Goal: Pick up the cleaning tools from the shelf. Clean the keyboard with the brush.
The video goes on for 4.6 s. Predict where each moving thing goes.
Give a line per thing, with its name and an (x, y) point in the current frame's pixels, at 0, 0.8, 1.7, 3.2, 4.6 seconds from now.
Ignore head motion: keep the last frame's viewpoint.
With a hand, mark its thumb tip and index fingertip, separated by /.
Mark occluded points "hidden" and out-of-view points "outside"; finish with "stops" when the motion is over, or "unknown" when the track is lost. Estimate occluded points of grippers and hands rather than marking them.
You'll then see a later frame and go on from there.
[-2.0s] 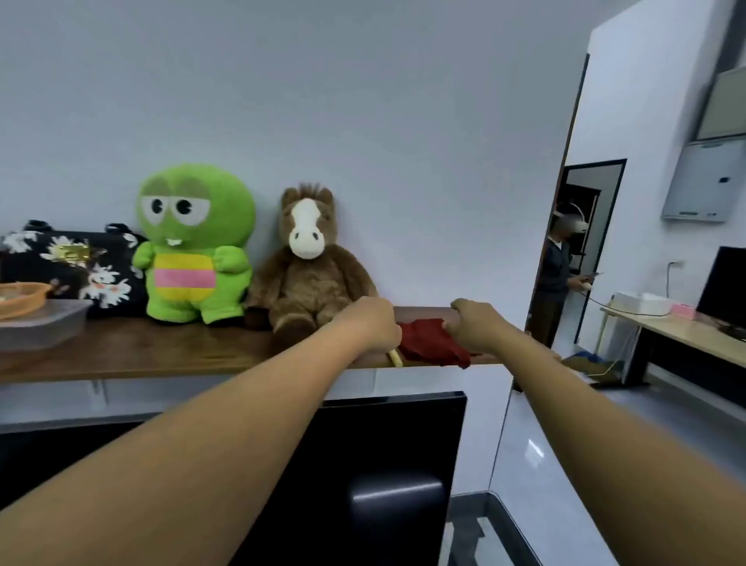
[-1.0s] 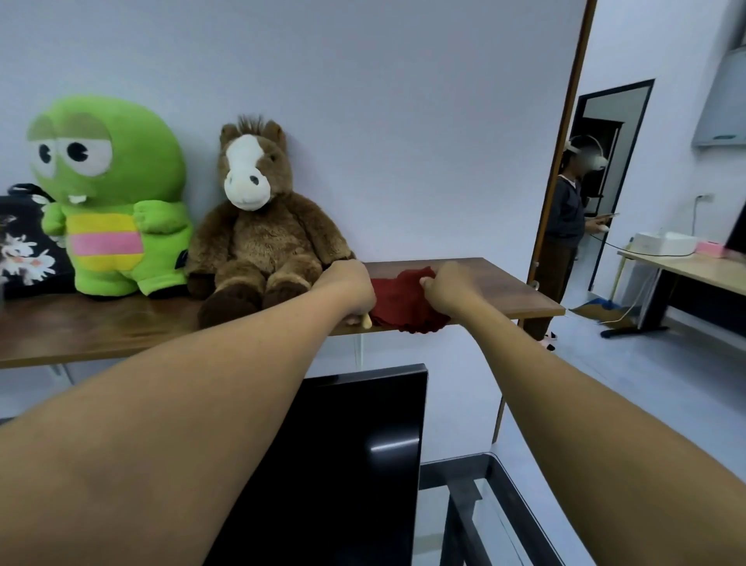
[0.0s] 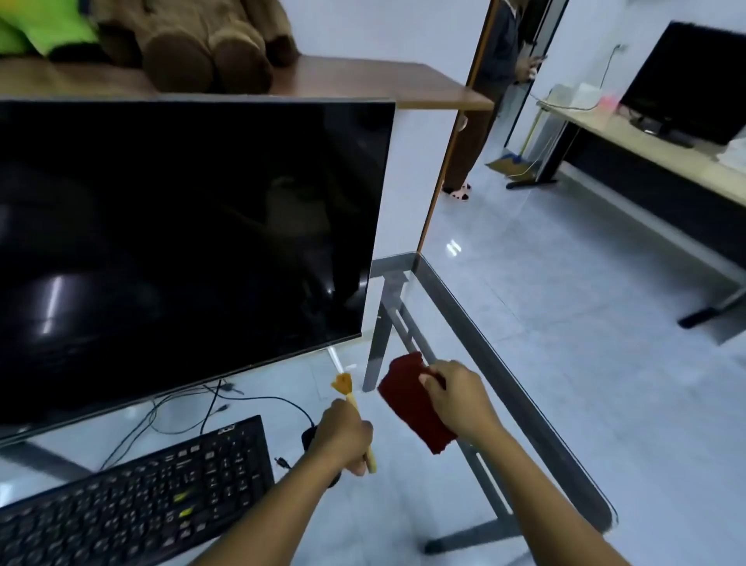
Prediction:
small wooden-handled brush: (354, 414) (376, 439) (177, 427) (10, 541) outside
dark red cloth: (415, 400) (413, 428) (370, 424) stops
left hand: (361, 428)/(359, 432) (390, 439)/(371, 442) outside outside outside
right hand: (424, 374)/(427, 384) (435, 413)/(443, 399) (193, 438)/(196, 437) (16, 513)/(13, 523) outside

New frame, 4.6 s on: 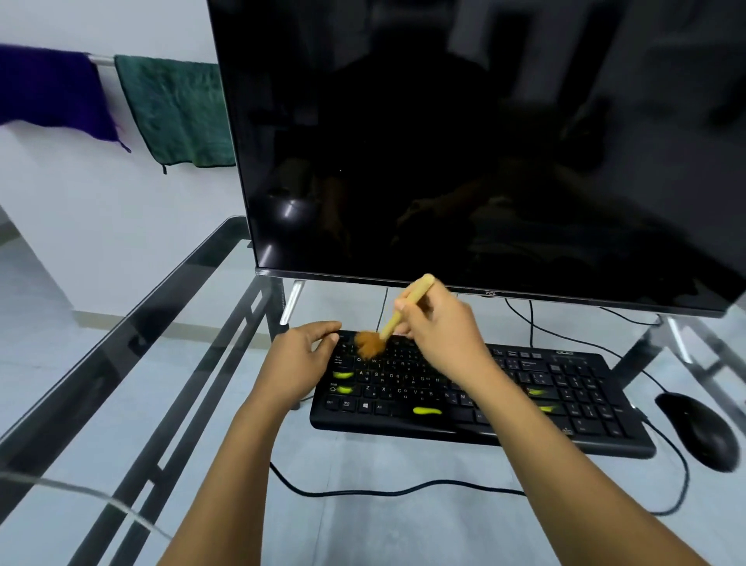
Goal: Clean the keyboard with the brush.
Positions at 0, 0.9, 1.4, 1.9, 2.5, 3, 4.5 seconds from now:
small wooden-handled brush: (395, 317) (410, 321) (421, 348) (432, 327) (405, 362) (372, 310) (535, 363)
left hand: (334, 333)/(340, 323) (330, 335)/(337, 326) (329, 335)/(338, 323) (330, 333)/(339, 324) (331, 334)/(341, 326) (331, 334)/(343, 326) (444, 365)/(449, 336)
right hand: (401, 297)/(398, 304) (417, 297)/(416, 304) (421, 325)/(423, 333) (423, 315)/(424, 321) (402, 341)/(404, 343) (370, 293)/(375, 297) (526, 347)/(527, 353)

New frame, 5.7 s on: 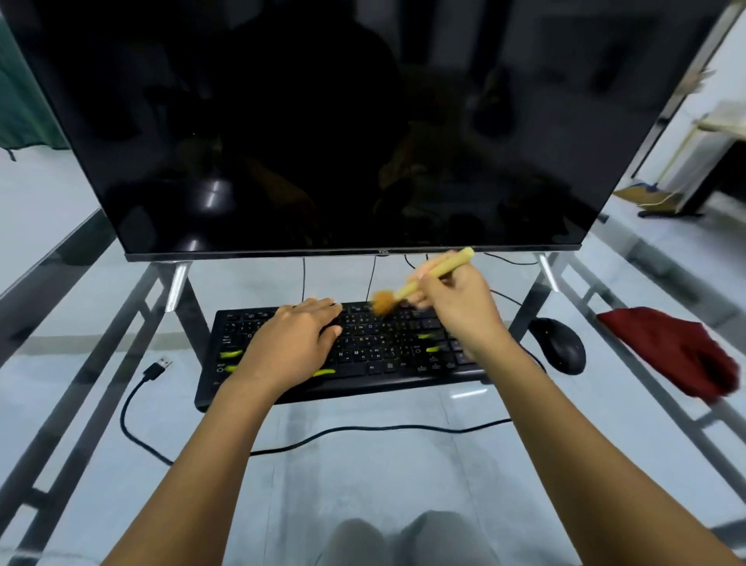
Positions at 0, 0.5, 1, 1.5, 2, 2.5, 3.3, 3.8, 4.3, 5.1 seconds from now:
small wooden-handled brush: (421, 281) (417, 286) (406, 275) (414, 272) (414, 270) (434, 270) (509, 273) (518, 286) (530, 298) (499, 268)
left hand: (339, 323)/(342, 297) (337, 325)/(340, 297) (335, 327)/(338, 299) (336, 326)/(339, 299) (337, 324)/(340, 297) (361, 325)/(347, 290) (412, 314)/(409, 301) (411, 314)/(411, 291) (410, 314)/(411, 290) (418, 318)/(413, 293)
right hand: (421, 276)/(416, 280) (413, 277)/(409, 283) (400, 266)/(399, 270) (405, 265)/(404, 269) (409, 262)/(406, 267) (430, 263)/(426, 268) (506, 264)/(501, 271) (514, 274)/(511, 282) (522, 279)/(524, 293) (494, 259)/(489, 267)

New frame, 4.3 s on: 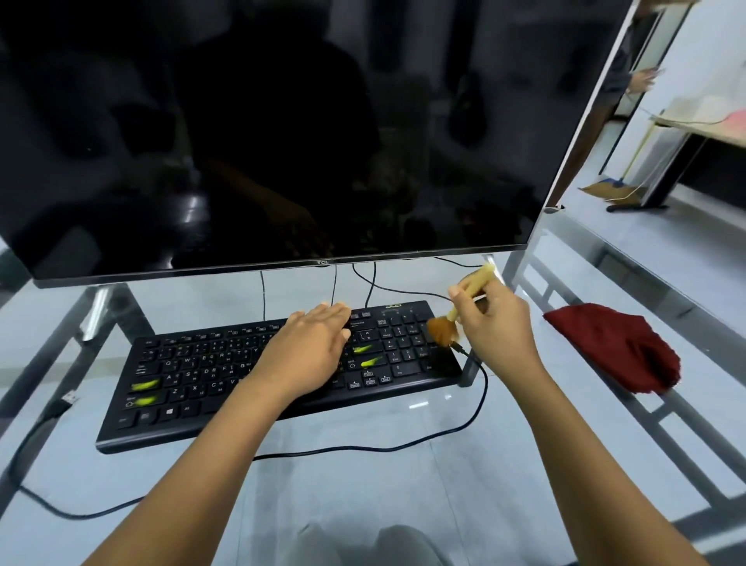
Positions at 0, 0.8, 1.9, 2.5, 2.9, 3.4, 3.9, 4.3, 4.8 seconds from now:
small wooden-handled brush: (462, 303) (432, 274) (443, 319) (341, 309) (342, 285) (320, 303) (309, 299) (261, 321) (223, 323)
left hand: (346, 327)/(350, 302) (352, 331)/(350, 305) (366, 381)/(336, 308) (313, 390)/(285, 316) (309, 391)/(276, 310) (285, 403)/(259, 313) (273, 404)/(246, 315) (169, 344)/(164, 316) (127, 352)/(142, 328)
right hand: (453, 284)/(455, 299) (426, 265)/(422, 274) (439, 292)/(435, 306) (337, 282)/(338, 299) (332, 269)/(332, 282) (311, 289)/(312, 298) (300, 287)/(297, 295) (255, 303)/(251, 313) (217, 299)/(215, 311)

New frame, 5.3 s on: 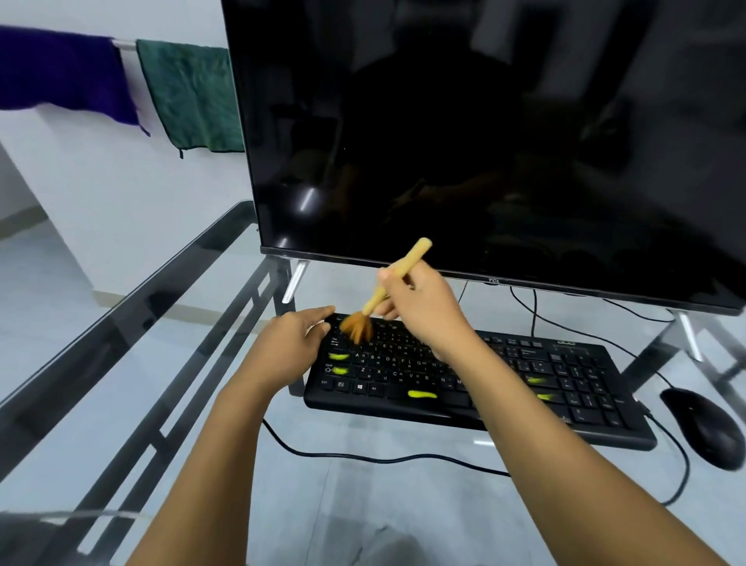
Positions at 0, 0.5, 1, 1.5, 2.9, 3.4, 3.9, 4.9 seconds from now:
small wooden-handled brush: (386, 288) (360, 284) (388, 347) (362, 358) (482, 332) (519, 354) (543, 326) (617, 340)
left hand: (325, 319)/(332, 301) (323, 319)/(333, 300) (322, 318)/(332, 301) (324, 319)/(334, 301) (400, 343)/(408, 318) (407, 348)/(418, 323) (404, 351)/(415, 327) (534, 394)/(506, 333)
right hand: (383, 271)/(382, 281) (354, 270)/(357, 281) (380, 325)/(381, 339) (348, 343)/(352, 350) (486, 317)/(479, 322) (515, 325)/(508, 339) (539, 311)/(526, 318) (618, 325)/(611, 333)

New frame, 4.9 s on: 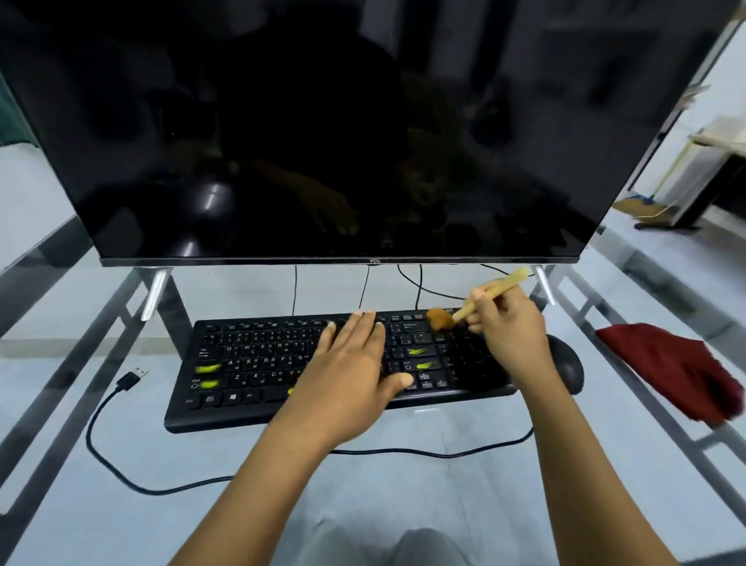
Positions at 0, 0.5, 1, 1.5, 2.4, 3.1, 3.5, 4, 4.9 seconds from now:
small wooden-handled brush: (477, 301) (486, 322) (499, 338) (477, 302) (383, 320) (284, 328) (261, 337) (233, 305) (364, 292)
left hand: (408, 367)/(383, 312) (403, 368)/(377, 318) (406, 372)/(379, 319) (401, 371)/(376, 320) (281, 339)/(279, 316) (194, 329)/(196, 299) (179, 337)/(191, 300) (179, 339)/(193, 300) (301, 331)/(310, 303)
right hand: (476, 287)/(472, 296) (485, 304)/(480, 311) (492, 310)/(489, 320) (475, 288)/(471, 293) (381, 313)/(377, 315) (282, 317)/(282, 309) (253, 329)/(251, 326) (236, 281)/(235, 291) (363, 285)/(358, 286)

